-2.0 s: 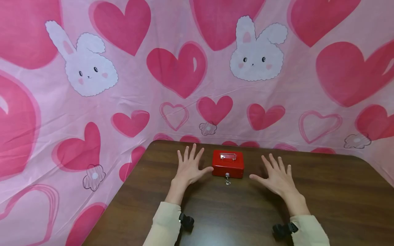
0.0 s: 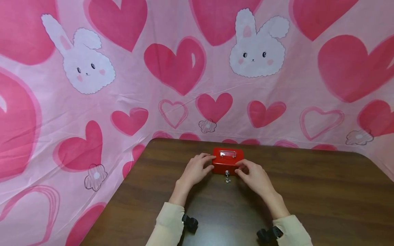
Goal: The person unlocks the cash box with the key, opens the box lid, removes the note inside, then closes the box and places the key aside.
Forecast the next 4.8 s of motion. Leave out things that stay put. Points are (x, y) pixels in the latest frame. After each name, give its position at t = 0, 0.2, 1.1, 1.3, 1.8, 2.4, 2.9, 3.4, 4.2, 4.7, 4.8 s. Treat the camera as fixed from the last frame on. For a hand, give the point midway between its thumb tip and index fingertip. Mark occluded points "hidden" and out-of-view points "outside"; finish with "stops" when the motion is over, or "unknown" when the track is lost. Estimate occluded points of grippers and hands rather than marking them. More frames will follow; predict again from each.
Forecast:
right hand: (236, 170) (234, 172) (227, 178) (227, 178) (228, 177) (229, 178) (229, 178) (230, 177) (238, 166) (245, 166) (246, 166)

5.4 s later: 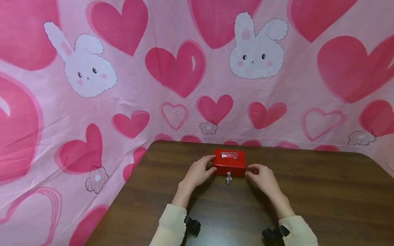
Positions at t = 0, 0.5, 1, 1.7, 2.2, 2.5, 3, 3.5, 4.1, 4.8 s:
left hand: (216, 164) (216, 166) (216, 163) (217, 163) (217, 161) (216, 161) (216, 158) (216, 153) (216, 145) (216, 152)
right hand: (249, 172) (248, 172) (246, 170) (246, 167) (246, 165) (243, 165) (242, 163) (242, 159) (244, 153) (242, 157)

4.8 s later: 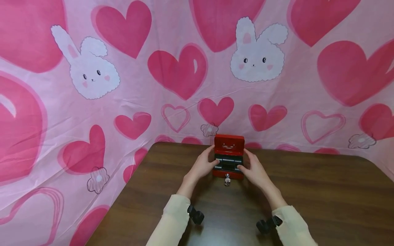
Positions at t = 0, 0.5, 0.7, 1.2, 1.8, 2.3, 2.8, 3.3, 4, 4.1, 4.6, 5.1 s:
black plastic coin tray: (228, 163) (228, 163) (228, 163) (228, 163) (228, 162) (228, 162) (230, 161) (230, 161) (229, 161) (229, 161) (231, 160) (242, 157)
left hand: (217, 153) (213, 160) (213, 162) (214, 166) stops
right hand: (243, 158) (244, 163) (244, 165) (243, 168) (241, 170) (241, 168) (240, 168) (240, 166) (240, 169) (240, 169) (244, 166) (255, 164)

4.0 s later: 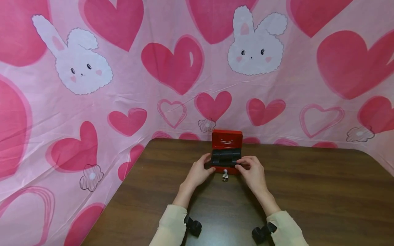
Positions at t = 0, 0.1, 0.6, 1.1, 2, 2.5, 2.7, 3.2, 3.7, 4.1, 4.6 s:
black plastic coin tray: (226, 158) (226, 158) (228, 157) (239, 154) (256, 153) (261, 153) (260, 155) (257, 159) stops
right hand: (237, 165) (238, 166) (242, 163) (253, 160) (271, 159) (278, 160) (278, 160) (274, 166) (272, 167) (272, 163) (267, 159)

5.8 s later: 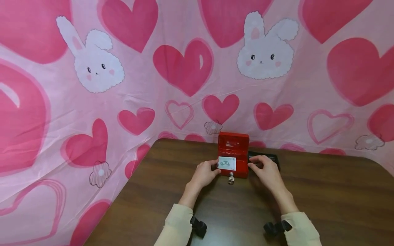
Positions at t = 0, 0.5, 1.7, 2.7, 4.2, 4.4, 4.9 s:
pale blue-green banknotes: (227, 163) (227, 163) (226, 164) (226, 163) (239, 159) (242, 158) (246, 157)
right hand: (251, 163) (243, 163) (234, 164) (231, 164) (247, 159) (250, 158) (254, 155)

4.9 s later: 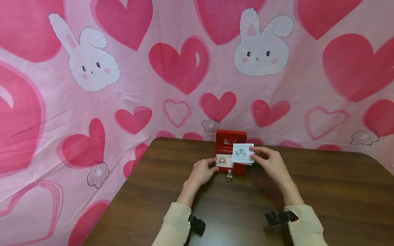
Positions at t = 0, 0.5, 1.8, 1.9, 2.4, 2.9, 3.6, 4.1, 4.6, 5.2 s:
pale blue-green banknotes: (243, 154) (250, 160) (258, 171) (258, 173) (261, 173) (257, 176) stops
right hand: (251, 153) (259, 157) (265, 167) (265, 169) (267, 170) (266, 166) (258, 162) (249, 160) (240, 162) (235, 162)

